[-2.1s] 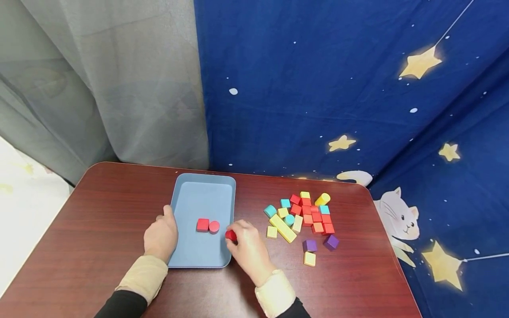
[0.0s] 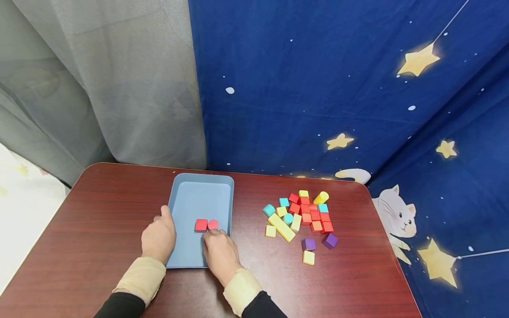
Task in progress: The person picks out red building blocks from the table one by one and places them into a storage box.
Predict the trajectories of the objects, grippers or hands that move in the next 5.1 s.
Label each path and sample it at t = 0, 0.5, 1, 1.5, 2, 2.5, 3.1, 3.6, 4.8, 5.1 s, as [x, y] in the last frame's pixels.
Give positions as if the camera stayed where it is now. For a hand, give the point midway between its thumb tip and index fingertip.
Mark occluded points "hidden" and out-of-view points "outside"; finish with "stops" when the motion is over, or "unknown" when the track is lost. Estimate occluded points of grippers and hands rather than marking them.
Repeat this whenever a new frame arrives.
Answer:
right hand: [200, 245] [199, 238] [199, 237] [203, 234] [223, 234] [245, 235] [268, 234] [286, 236] [313, 240] [319, 237]

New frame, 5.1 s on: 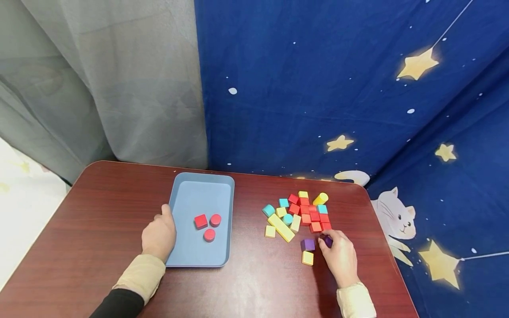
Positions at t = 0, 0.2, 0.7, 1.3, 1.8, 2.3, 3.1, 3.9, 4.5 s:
red cube block: [326, 227] [326, 227] [326, 227] [326, 227] [325, 227] [325, 228] [326, 230] [307, 230] [280, 239]
right hand: [318, 237] [320, 235] [321, 231] [321, 227] [319, 228] [317, 229] [318, 229] [298, 228] [272, 237]

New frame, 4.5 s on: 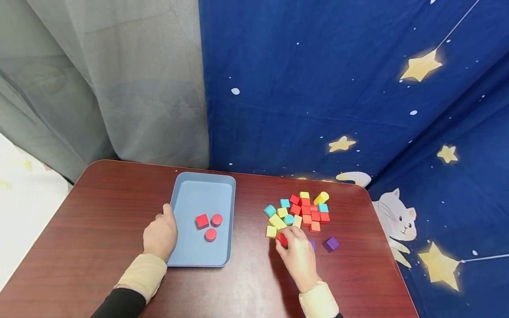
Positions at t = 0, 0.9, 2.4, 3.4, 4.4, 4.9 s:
red cylinder block: [211, 235] [211, 235] [211, 235] [208, 230] [207, 224] [208, 222]
red cube block: [282, 239] [242, 246] [213, 253] hidden hidden hidden
right hand: [273, 238] [233, 244] [206, 252] [203, 247] [201, 240] [202, 241]

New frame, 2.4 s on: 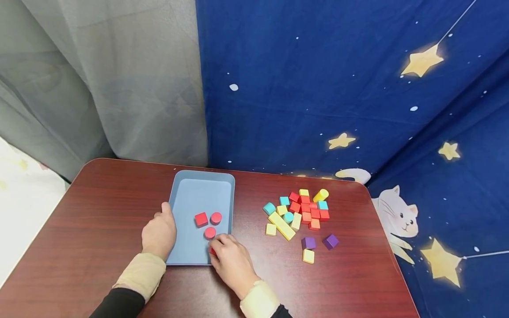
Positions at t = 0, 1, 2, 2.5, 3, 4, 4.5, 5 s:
red cylinder block: [210, 233] [208, 229] [206, 223] stops
red cube block: [212, 252] hidden hidden hidden [211, 236] stops
right hand: [206, 251] [203, 246] [200, 239] [201, 240] [206, 238] [241, 240] [255, 240] [273, 241]

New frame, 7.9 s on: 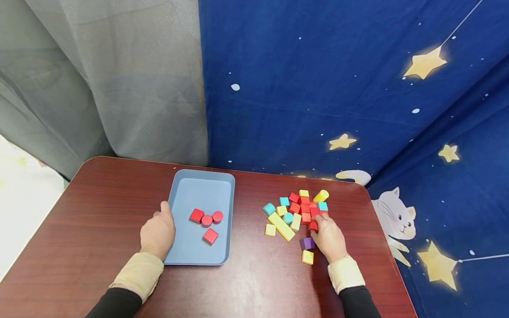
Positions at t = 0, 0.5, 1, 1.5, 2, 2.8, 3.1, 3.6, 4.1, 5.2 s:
red cube block: [210, 236] [210, 236] [210, 236] [210, 236] [210, 236] [210, 236] [210, 236] [210, 236] [211, 234] [217, 222]
orange-red cube block: [313, 225] [314, 226] [315, 227] [316, 227] [294, 227] [249, 235] [232, 239] [210, 251] [205, 251] [202, 238]
right hand: [308, 227] [309, 228] [309, 230] [310, 228] [287, 228] [241, 236] [224, 240] [202, 251] [198, 251] [199, 241]

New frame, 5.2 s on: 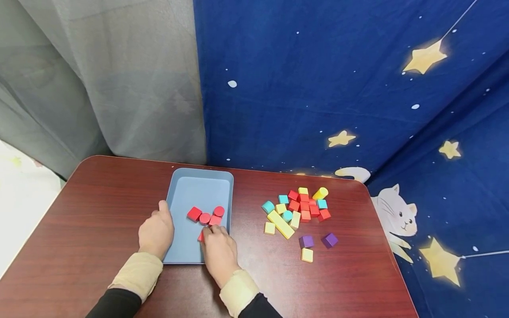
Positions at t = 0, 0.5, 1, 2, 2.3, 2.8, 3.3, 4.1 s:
right hand: [198, 240] [199, 235] [199, 237] [208, 237] [227, 233] [256, 236] [284, 231] [299, 221]

